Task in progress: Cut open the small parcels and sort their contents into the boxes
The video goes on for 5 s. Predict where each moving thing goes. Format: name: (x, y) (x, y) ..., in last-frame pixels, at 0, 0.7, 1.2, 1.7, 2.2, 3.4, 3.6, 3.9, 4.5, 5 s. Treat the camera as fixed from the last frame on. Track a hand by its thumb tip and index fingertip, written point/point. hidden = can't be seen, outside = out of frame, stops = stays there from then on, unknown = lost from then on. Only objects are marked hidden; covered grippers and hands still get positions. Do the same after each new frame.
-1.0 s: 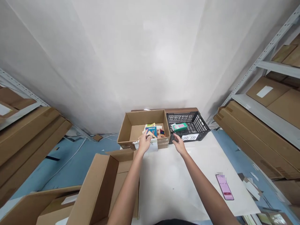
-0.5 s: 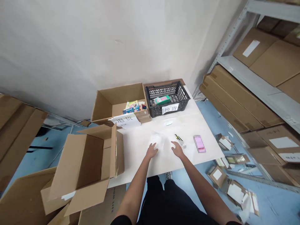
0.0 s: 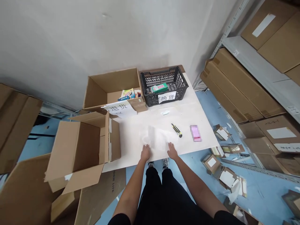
white packing wrap: (157, 137) (97, 160) (68, 173) (108, 159) (108, 159) hidden hidden hidden hidden hidden
open cardboard box with flaps: (87, 149) (95, 146) (101, 146) (117, 142) (198, 135) outside outside hidden hidden hidden
left hand: (149, 153)/(150, 145) (94, 163)/(97, 156) (94, 183)/(91, 175) (104, 181)/(109, 177) (184, 171)/(185, 169) (265, 195)/(283, 195) (224, 171)/(235, 164) (150, 163)/(150, 152) outside (34, 223)/(20, 222)
right hand: (166, 151)/(168, 144) (119, 144)/(122, 140) (89, 171)/(86, 168) (128, 170)/(127, 168) (205, 180)/(207, 179) (290, 219)/outside (243, 177)/(251, 167) (165, 159)/(163, 148) (26, 218)/outside (33, 195)/(11, 195)

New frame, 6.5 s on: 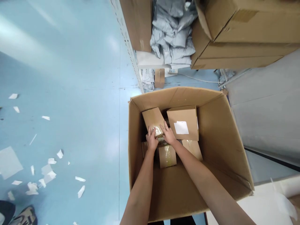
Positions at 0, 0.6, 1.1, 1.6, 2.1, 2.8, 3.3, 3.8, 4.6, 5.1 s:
small taped cardboard parcel: (155, 122) (210, 125) hidden outside outside hidden outside outside outside outside
left hand: (156, 138)/(155, 128) (193, 158)/(210, 143) unknown
right hand: (164, 136)/(160, 125) (209, 156)/(225, 132) unknown

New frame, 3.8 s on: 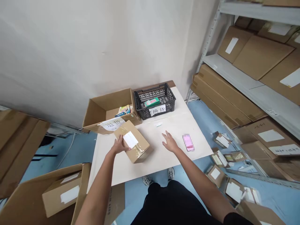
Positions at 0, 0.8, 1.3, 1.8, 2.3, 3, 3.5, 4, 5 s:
yellow and black utility knife: (167, 139) (160, 133) (126, 130) (129, 137) (144, 157) (152, 131) (164, 145) (161, 143) (161, 151)
left hand: (130, 149)/(121, 135) (131, 151)/(124, 136) (133, 151)/(125, 137) (130, 153)/(127, 138) (132, 153)/(129, 138) (138, 155)/(130, 147) (145, 152)/(142, 140) stops
right hand: (163, 143)/(161, 134) (161, 138)/(162, 135) (127, 134)/(126, 129) (130, 140)/(129, 135) (146, 162)/(144, 156) (150, 137)/(155, 130) (160, 139)/(162, 144) (156, 140)/(162, 147) (157, 146)/(160, 152)

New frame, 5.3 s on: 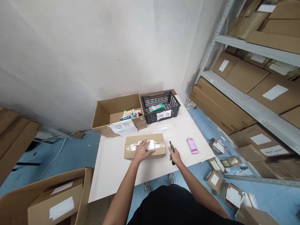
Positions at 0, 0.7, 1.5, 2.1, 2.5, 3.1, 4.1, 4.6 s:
small taped cardboard parcel: (145, 146) (147, 146) (149, 143) hidden hidden (167, 148) (131, 154) (123, 161)
yellow and black utility knife: (172, 152) (163, 133) (169, 130) (175, 141) (177, 147) (174, 128) (145, 151) (125, 161)
left hand: (151, 149)/(148, 141) (144, 146)/(142, 140) (153, 156)/(152, 139) unknown
right hand: (168, 148)/(170, 152) (157, 137)/(161, 135) (167, 131)/(167, 131) (171, 138)/(174, 142) (173, 143)/(177, 148) (171, 130)/(174, 131) (142, 146)/(142, 147) (120, 157)/(124, 158)

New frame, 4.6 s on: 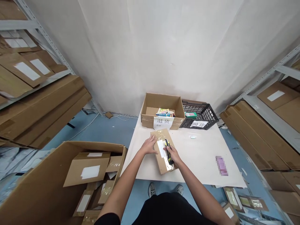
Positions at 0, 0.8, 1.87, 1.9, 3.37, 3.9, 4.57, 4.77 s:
small taped cardboard parcel: (164, 151) (169, 151) (169, 149) (169, 149) (163, 144) (162, 144) (162, 144) (160, 143)
yellow and black utility knife: (168, 152) (165, 134) (167, 138) (168, 139) (186, 149) (187, 151) (182, 153) (181, 144)
left hand: (158, 154)/(157, 137) (167, 151)/(162, 138) (167, 151)/(162, 139) (167, 151)/(162, 139) (168, 150)/(166, 141) (167, 150)/(166, 141) (157, 143)/(154, 138) (156, 149)/(151, 143)
right hand: (167, 146)/(165, 149) (163, 135)/(165, 135) (166, 141)/(168, 142) (167, 143)/(169, 143) (185, 143)/(184, 149) (183, 144)/(185, 151) (176, 150)/(180, 153) (175, 142)/(179, 144)

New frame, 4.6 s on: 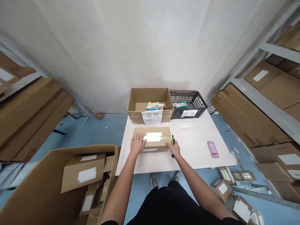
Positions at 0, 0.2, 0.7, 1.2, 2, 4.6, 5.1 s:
small taped cardboard parcel: (152, 139) (150, 138) (155, 140) (153, 142) (155, 140) (160, 140) (159, 135)
yellow and black utility knife: (173, 144) (172, 136) (166, 141) (170, 128) (179, 146) (192, 148) (192, 148)
left hand: (146, 139)/(143, 134) (146, 145)/(141, 139) (148, 142)/(146, 136) (156, 150)/(154, 143) (164, 148)/(160, 137) (154, 122)/(155, 115) (155, 135)/(149, 126)
right hand: (167, 142)/(171, 144) (166, 135)/(170, 136) (160, 142)/(166, 142) (166, 128)/(169, 129) (176, 139)/(178, 145) (167, 141)/(175, 132) (168, 131)/(179, 126)

